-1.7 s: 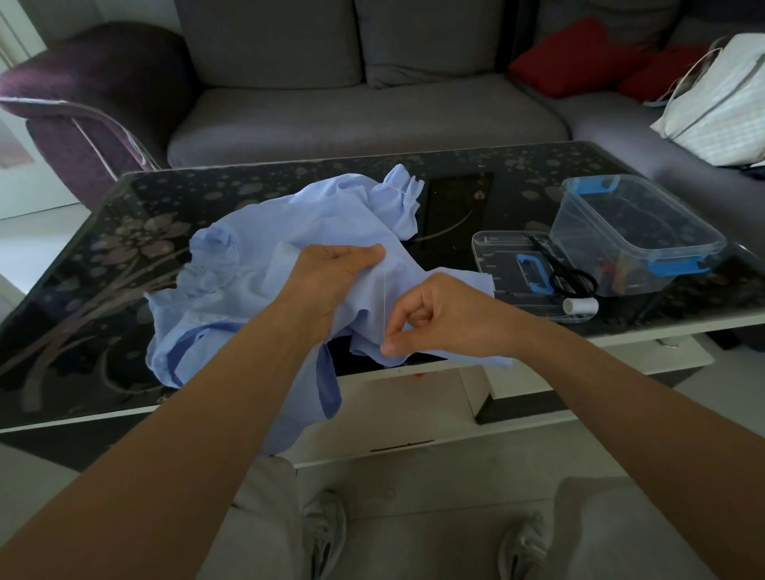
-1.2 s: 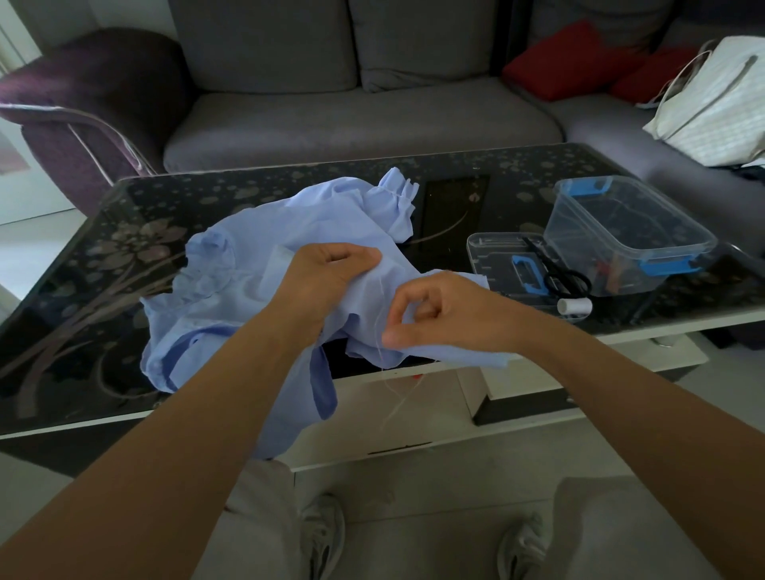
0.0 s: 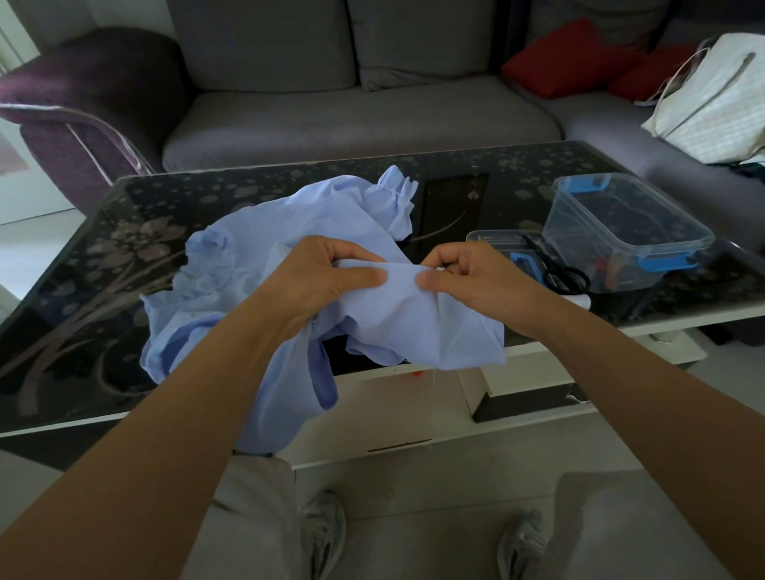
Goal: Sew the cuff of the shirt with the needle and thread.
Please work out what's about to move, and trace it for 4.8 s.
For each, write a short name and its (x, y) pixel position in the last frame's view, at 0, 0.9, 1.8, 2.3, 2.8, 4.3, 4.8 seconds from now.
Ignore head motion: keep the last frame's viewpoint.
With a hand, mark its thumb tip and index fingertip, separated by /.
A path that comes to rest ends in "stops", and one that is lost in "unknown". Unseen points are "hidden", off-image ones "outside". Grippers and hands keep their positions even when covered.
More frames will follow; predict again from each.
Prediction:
sewing needle with white thread: (435, 269) (410, 274) (413, 288) (414, 291) (411, 286) (405, 266) (410, 263)
left hand: (386, 268)/(388, 266) (389, 259)/(390, 262) (390, 271)/(393, 273) (394, 279)/(387, 286) (389, 276)/(388, 280) (389, 270)/(397, 274) (390, 262)/(394, 269)
right hand: (413, 273)/(414, 283) (428, 274)/(408, 266) (429, 287)/(402, 274) (425, 291)/(407, 296) (424, 287)/(404, 288) (413, 268)/(409, 280) (427, 264)/(408, 254)

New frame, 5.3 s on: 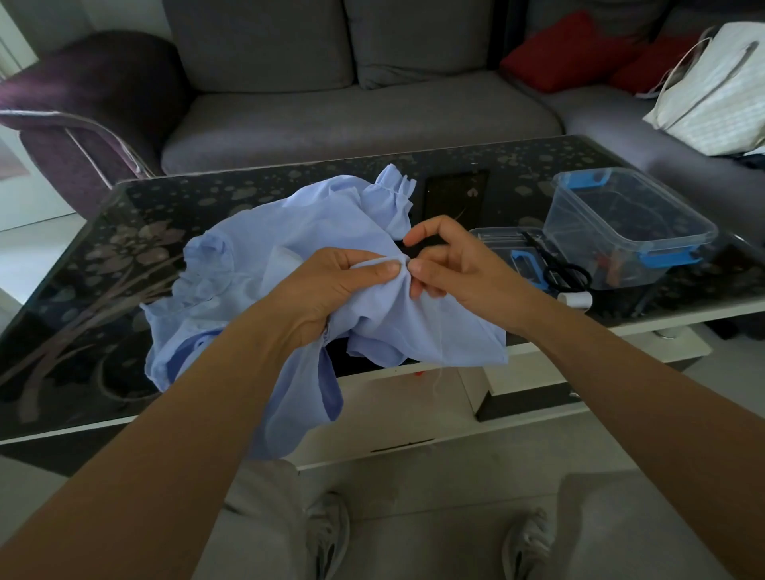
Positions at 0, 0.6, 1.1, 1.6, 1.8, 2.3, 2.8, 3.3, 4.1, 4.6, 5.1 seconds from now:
sewing needle with white thread: (405, 263) (367, 307) (419, 429) (412, 284) (414, 283) (425, 419) (413, 276) (398, 324) (440, 268) (436, 270) (432, 275)
left hand: (400, 263)/(397, 275) (377, 282)/(382, 296) (371, 246)/(368, 253) (390, 253)/(386, 259) (396, 257)/(388, 259) (373, 249)/(363, 253) (390, 265)/(389, 273) (389, 248)/(368, 251) (337, 301)/(348, 296) (327, 263)/(333, 272) (379, 281)/(376, 286)
right hand: (410, 264)/(404, 246) (369, 297)/(371, 303) (423, 431)/(422, 438) (388, 279)/(398, 279) (390, 273)/(399, 279) (424, 431)/(421, 428) (387, 277)/(398, 282) (381, 330)/(389, 337) (419, 274)/(423, 287) (412, 269)/(415, 279) (408, 277)/(409, 286)

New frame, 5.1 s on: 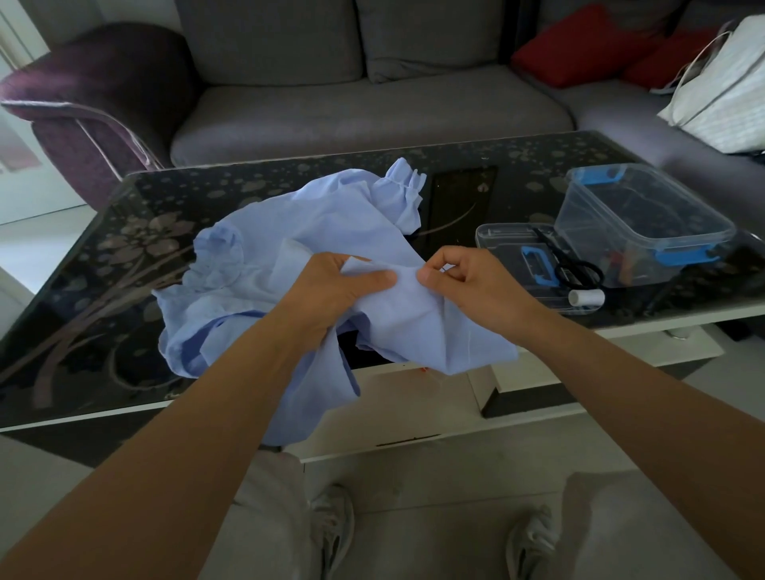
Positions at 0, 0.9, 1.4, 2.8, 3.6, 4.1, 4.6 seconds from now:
sewing needle with white thread: (443, 269) (412, 271) (417, 277) (411, 283) (410, 275) (412, 265) (410, 258)
left hand: (390, 275)/(386, 279) (382, 260)/(382, 266) (380, 261)/(379, 263) (385, 267)/(384, 276) (388, 261)/(378, 261) (391, 256)/(390, 259) (396, 256)/(401, 262)
right hand: (420, 271)/(420, 280) (422, 272)/(403, 266) (429, 277)/(401, 267) (423, 292)/(397, 278) (425, 279)/(415, 283) (425, 270)/(412, 276) (415, 260)/(410, 268)

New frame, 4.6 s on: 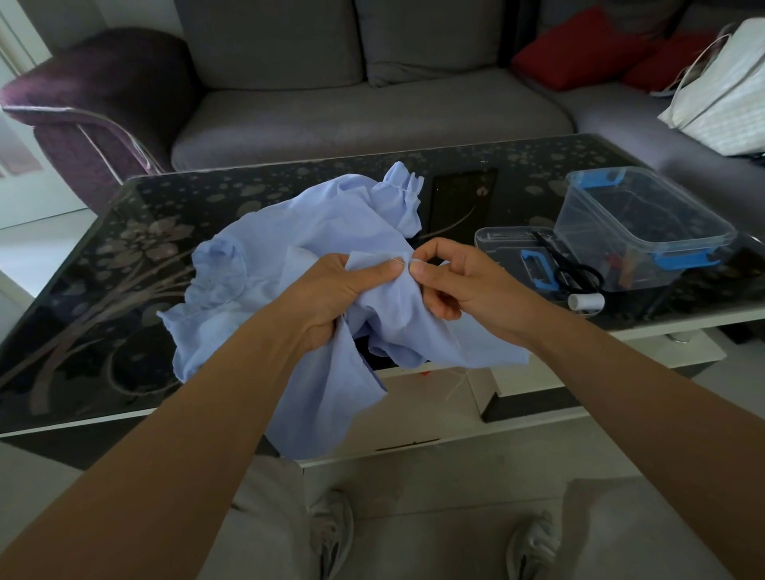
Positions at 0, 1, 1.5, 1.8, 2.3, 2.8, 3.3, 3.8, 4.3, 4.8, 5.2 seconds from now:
sewing needle with white thread: (408, 263) (377, 304) (407, 316) (425, 280) (428, 406) (422, 265) (403, 319) (424, 243) (422, 263) (424, 270) (423, 283)
left hand: (394, 261)/(399, 267) (383, 266)/(378, 281) (386, 229)/(371, 242) (383, 236)/(368, 244) (381, 238)/(373, 250) (394, 247)/(389, 256) (392, 239)/(380, 249) (390, 248)/(386, 256) (390, 247)/(382, 249) (396, 255)/(394, 263) (401, 258)/(396, 263)
right hand: (413, 265)/(408, 273) (378, 291)/(377, 297) (405, 326)/(405, 328) (398, 278)/(413, 281) (424, 410)/(425, 413) (400, 260)/(415, 266) (388, 323)/(395, 327) (445, 252)/(428, 250) (436, 258)/(416, 264) (439, 264)/(416, 260) (441, 286)/(412, 280)

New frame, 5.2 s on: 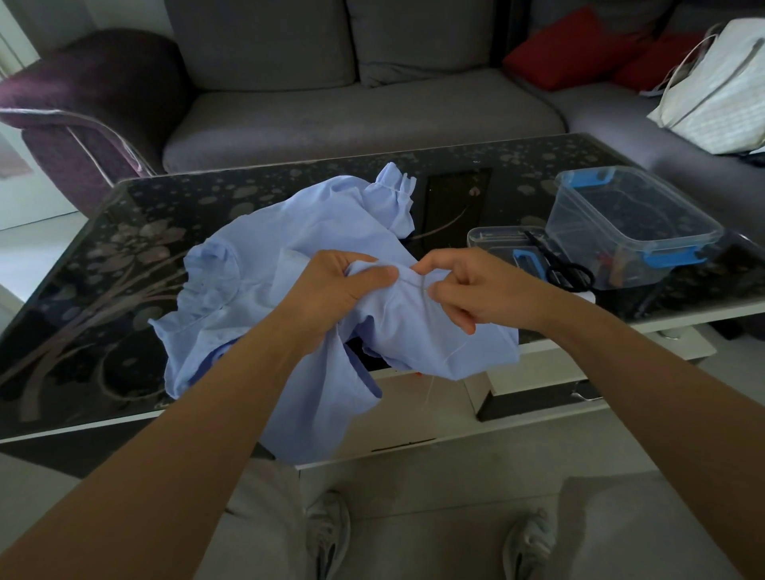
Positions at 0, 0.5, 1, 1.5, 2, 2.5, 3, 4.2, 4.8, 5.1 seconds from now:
sewing needle with white thread: (415, 283) (412, 284) (412, 275) (411, 269) (413, 267) (401, 263) (389, 355) (414, 388) (410, 274) (401, 301)
left hand: (392, 260)/(388, 264) (392, 262)/(380, 266) (389, 267)/(390, 274) (387, 264)/(395, 270) (394, 261)/(398, 273) (400, 264)/(402, 277) (368, 247)/(372, 258) (375, 243)/(370, 256) (390, 249)/(384, 255) (381, 245)/(378, 255)
right hand: (433, 286)/(404, 280) (425, 285)/(418, 292) (427, 273)/(417, 283) (423, 268)/(419, 281) (423, 265)/(410, 258) (410, 268)/(410, 263) (392, 367)/(392, 375) (407, 395)/(409, 399) (393, 274)/(399, 279) (385, 307)/(396, 311)

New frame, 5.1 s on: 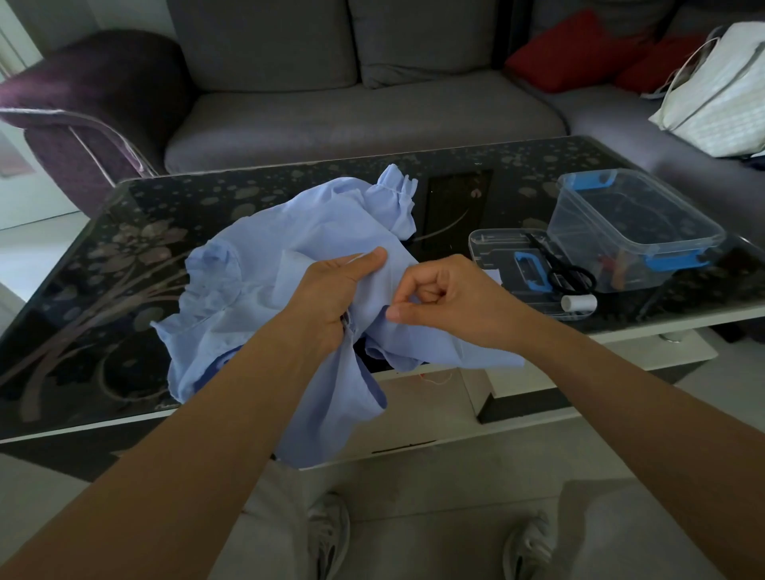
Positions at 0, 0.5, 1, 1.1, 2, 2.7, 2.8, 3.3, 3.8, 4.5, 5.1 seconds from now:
sewing needle with white thread: (403, 304) (416, 277) (459, 247) (469, 252) (450, 238) (415, 263) (417, 265) (418, 269) (418, 276) (413, 273) (413, 270)
left hand: (383, 247)/(379, 257) (387, 244)/(380, 250) (376, 250)/(379, 260) (378, 249)/(381, 263) (387, 261)/(388, 271) (384, 255)/(388, 263) (385, 255)/(387, 262) (388, 255)/(387, 263) (393, 265)/(394, 269) (391, 266)/(397, 273) (399, 262)/(400, 272)
right hand: (387, 309)/(398, 313) (410, 280)/(408, 278) (422, 270)/(449, 290) (427, 265)/(439, 286) (412, 272)/(422, 279) (435, 261)/(419, 268) (434, 262)/(417, 268) (432, 265)/(413, 269) (433, 275)/(416, 280) (428, 274)/(414, 282) (424, 272)/(417, 279)

